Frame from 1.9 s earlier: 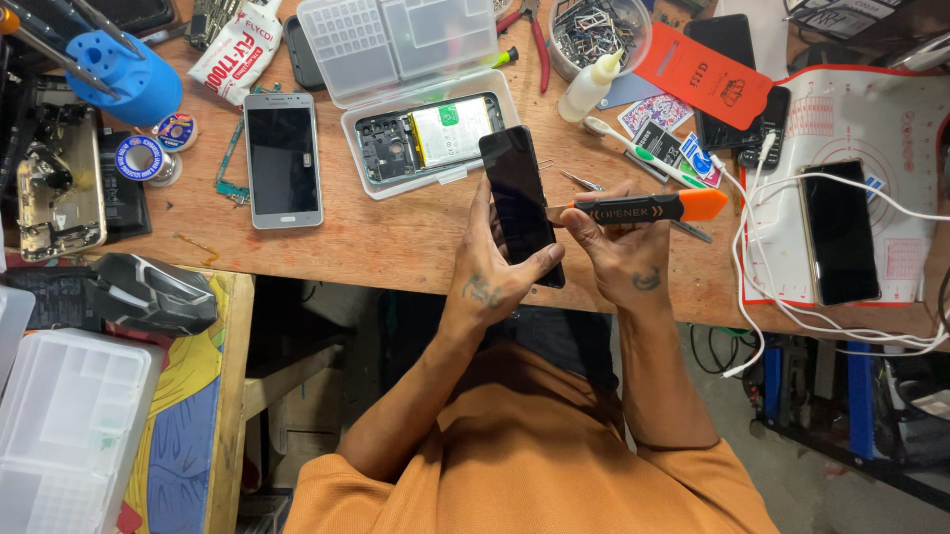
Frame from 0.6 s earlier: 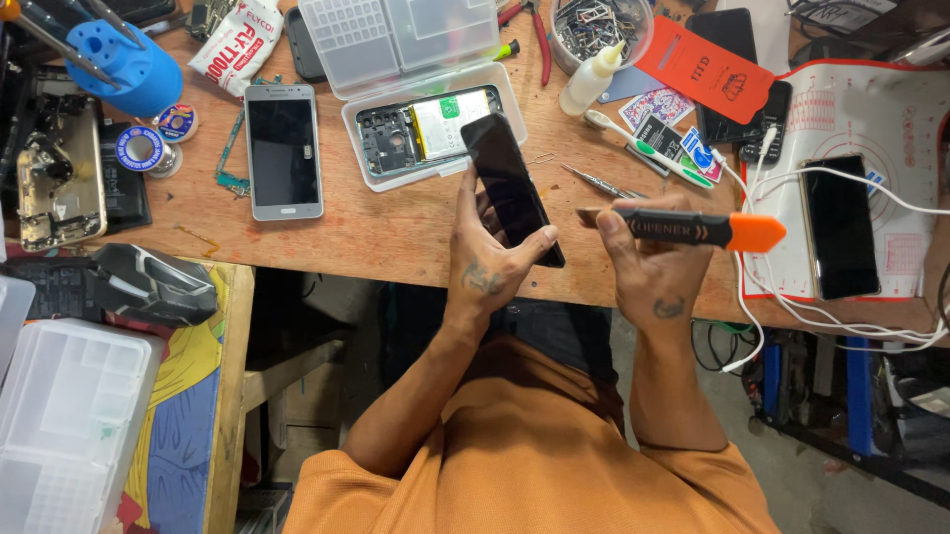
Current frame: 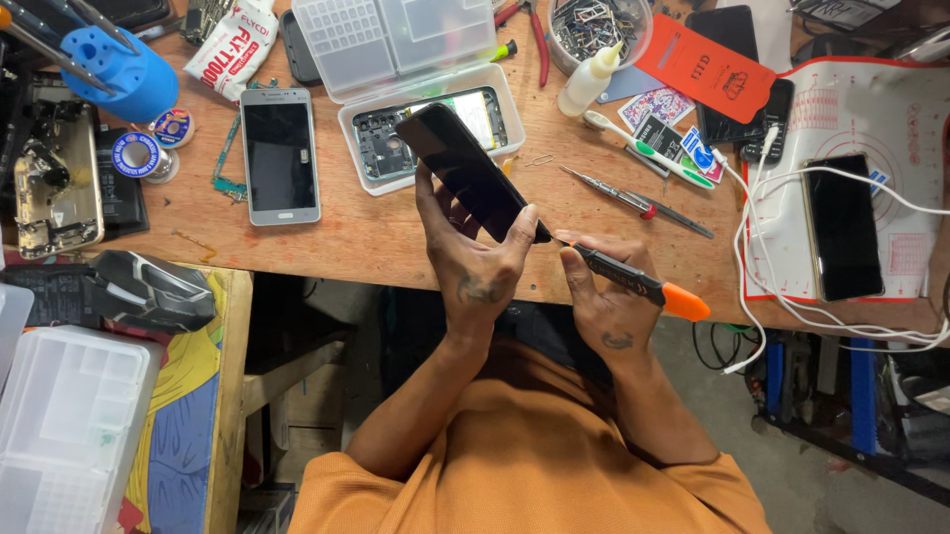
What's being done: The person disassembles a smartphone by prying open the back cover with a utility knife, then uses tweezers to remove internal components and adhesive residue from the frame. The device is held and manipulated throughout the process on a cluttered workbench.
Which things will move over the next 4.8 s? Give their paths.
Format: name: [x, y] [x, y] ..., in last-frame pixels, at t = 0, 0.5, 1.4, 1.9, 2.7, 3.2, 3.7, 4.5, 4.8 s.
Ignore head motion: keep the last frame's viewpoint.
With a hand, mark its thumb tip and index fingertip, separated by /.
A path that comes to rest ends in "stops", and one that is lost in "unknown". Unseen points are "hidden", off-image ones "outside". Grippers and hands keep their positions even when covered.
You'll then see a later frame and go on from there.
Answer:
black smartphone display panel: [466, 172] [462, 174] [453, 176] [446, 168] [473, 179] [482, 186] [498, 190] [511, 201] [514, 198]
black and silver smartphone frame: [472, 174] [467, 174] [458, 174] [450, 168] [479, 181] [487, 188] [501, 191] [516, 202] [518, 199]
orange and black opener knife: [631, 279] [612, 285] [593, 285] [586, 268] [618, 206] [628, 227] [627, 209] [612, 191] [629, 193]
left hand: [528, 211]/[424, 154] [528, 210]/[417, 158] [527, 209]/[412, 164] [520, 201]/[409, 157] [527, 225]/[435, 155] [532, 243]/[444, 156] [543, 245]/[452, 159] [529, 261]/[467, 173] [521, 261]/[467, 161]
right hand: [568, 253]/[588, 244] [551, 245]/[575, 240] [539, 240]/[564, 239] [532, 228]/[555, 230] [552, 231]/[562, 218] [561, 237]/[568, 234] [551, 208]/[564, 199] [545, 212]/[555, 191] [572, 200]/[569, 192]

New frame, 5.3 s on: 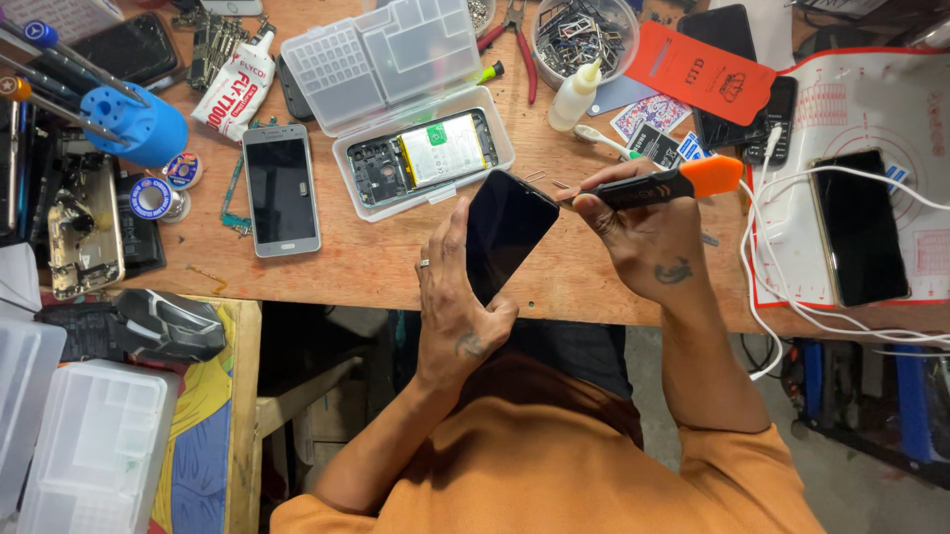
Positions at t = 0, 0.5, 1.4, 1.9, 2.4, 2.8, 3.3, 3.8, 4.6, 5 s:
black smartphone display panel: [505, 234] [505, 240] [508, 246] [515, 255] [511, 253] [508, 248] [518, 260] [522, 255] [521, 240] [522, 238]
black and silver smartphone frame: [508, 236] [508, 240] [511, 246] [518, 255] [514, 253] [511, 249] [520, 260] [525, 255] [524, 242] [525, 240]
orange and black opener knife: [653, 187] [638, 201] [632, 202] [631, 155] [645, 208] [613, 247] [640, 164] [638, 174] [636, 190] [630, 196]
left hand: [499, 298]/[457, 198] [501, 296]/[457, 208] [491, 299]/[464, 213] [489, 314]/[479, 219] [492, 309]/[473, 216] [494, 309]/[470, 217] [498, 310]/[480, 218] [504, 307]/[489, 208] stops
right hand: [579, 199]/[589, 186] [563, 211]/[579, 193] [554, 213]/[573, 198] [565, 203]/[573, 193] [564, 222]/[582, 207] [552, 224]/[571, 211] [583, 210]/[581, 206] [571, 213]/[572, 211] [570, 206]/[599, 207] [575, 199]/[608, 207]

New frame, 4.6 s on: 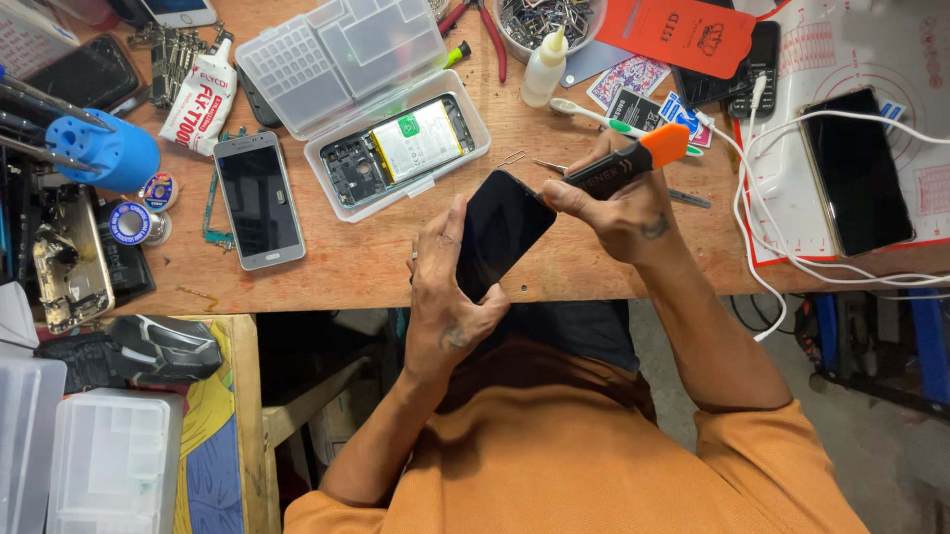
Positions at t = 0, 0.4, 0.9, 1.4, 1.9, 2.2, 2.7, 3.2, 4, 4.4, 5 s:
black smartphone display panel: [500, 231] [502, 229] [490, 220] [485, 215] [485, 210] [483, 209] [478, 204] [471, 204] [446, 196] [459, 194] [489, 196]
black and silver smartphone frame: [503, 233] [505, 231] [493, 221] [488, 216] [488, 211] [486, 211] [482, 206] [480, 205] [470, 204] [479, 203] [509, 203]
orange and black opener knife: [616, 168] [610, 174] [608, 179] [598, 180] [593, 185] [595, 198] [576, 214] [556, 212] [587, 201] [551, 179] hidden
left hand: [495, 291]/[454, 196] [500, 287]/[460, 195] [491, 276]/[448, 187] [489, 265]/[445, 176] [487, 266]/[448, 168] [490, 262]/[446, 172] [492, 253]/[443, 169] [484, 253]/[438, 171] [480, 227]/[426, 168] [486, 235]/[431, 166] [512, 243]/[463, 161]
right hand: [548, 191]/[579, 189] [554, 182]/[588, 188] [549, 186]/[568, 190] [554, 172]/[561, 195] [553, 177]/[560, 192] [539, 194]/[560, 201] [528, 208]/[538, 218] [525, 203]/[530, 222] [532, 208]/[545, 208] [534, 203]/[543, 139] [544, 227]/[528, 127]

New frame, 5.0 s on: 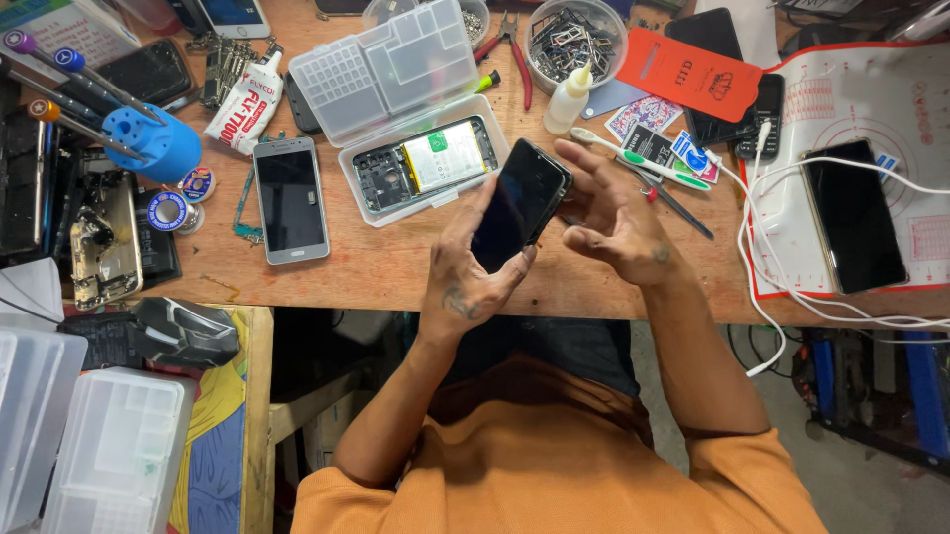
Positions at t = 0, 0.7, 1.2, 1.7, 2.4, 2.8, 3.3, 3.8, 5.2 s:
black smartphone display panel: [517, 206] [521, 212] [516, 211] [523, 207] [490, 208] [479, 215] [479, 212] [478, 212] [478, 222]
black and silver smartphone frame: [534, 214] [545, 223] [552, 214] [556, 209] [553, 215] [548, 212] stops
left hand: [534, 251]/[494, 173] [536, 263]/[508, 185] [526, 259]/[513, 171] [522, 247]/[514, 168] [488, 195]/[496, 217] [469, 200]/[489, 207] [466, 201]/[481, 208] [464, 203]/[479, 216] [455, 178]/[481, 204]
right hand: [569, 236]/[557, 147] [548, 237]/[544, 145] [546, 237]/[550, 143] [547, 239]/[553, 145] [579, 185]/[557, 166] [578, 169]/[557, 168] [540, 202]/[540, 189] [545, 199]/[545, 197] [542, 205]/[545, 213]

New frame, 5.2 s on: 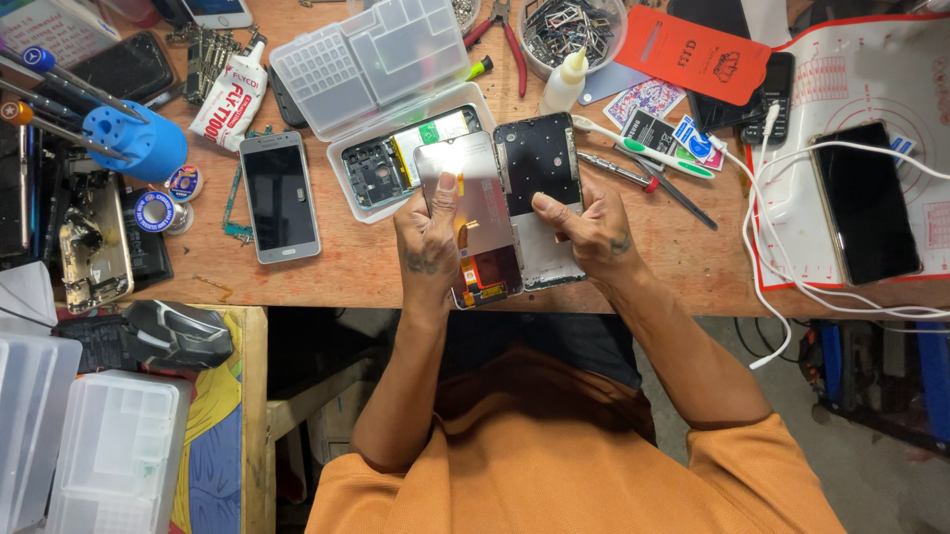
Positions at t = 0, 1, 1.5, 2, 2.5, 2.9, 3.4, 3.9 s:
black smartphone display panel: [469, 220] [456, 217] [433, 226] [410, 239] [421, 240] [458, 253] [469, 258] [482, 257]
black and silver smartphone frame: [543, 200] [554, 192] [554, 188] [560, 187] [529, 214] [535, 235] [535, 232] [528, 216]
left hand: [444, 175]/[473, 201] [416, 180]/[453, 189] [389, 197]/[429, 217] [367, 208]/[401, 246] [379, 223]/[385, 205] [421, 230]/[439, 208] [430, 224]/[449, 214] [432, 218]/[462, 212]
right hand: [536, 201]/[540, 207] [545, 187]/[538, 179] [544, 186]/[542, 173] [548, 185]/[551, 170] [512, 223]/[517, 186] [518, 246]/[542, 189] [523, 246]/[555, 190] [514, 266]/[519, 227]

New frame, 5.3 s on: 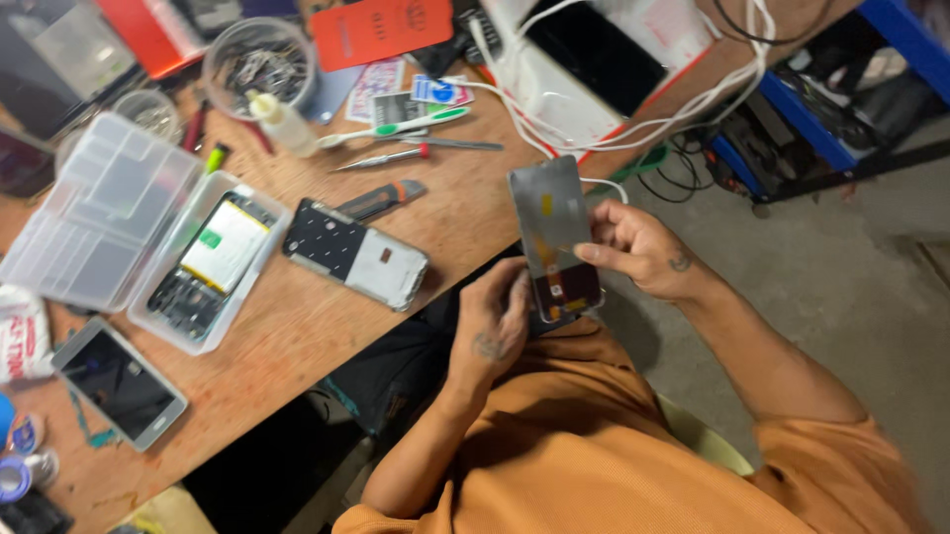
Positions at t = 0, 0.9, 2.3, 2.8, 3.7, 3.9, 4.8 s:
black and silver smartphone frame: [356, 255] [356, 255] [536, 210] [548, 235] [526, 250] [524, 251] [502, 263]
dark metal tweezers: [457, 144] [457, 144] [457, 144] [457, 144] [684, 183] [678, 182] [563, 262]
left hand: [523, 275]/[532, 265] [553, 261]/[553, 255] [510, 263]/[498, 228] [492, 237]/[471, 202] [499, 286]/[454, 201] [498, 288]/[448, 205] [525, 285]/[518, 263]
right hand: [587, 252]/[577, 231] [590, 188]/[593, 175] [577, 225]/[576, 211] [598, 243]/[591, 232] [671, 188]/[685, 174] [670, 186]/[685, 186] [565, 274]/[571, 241]

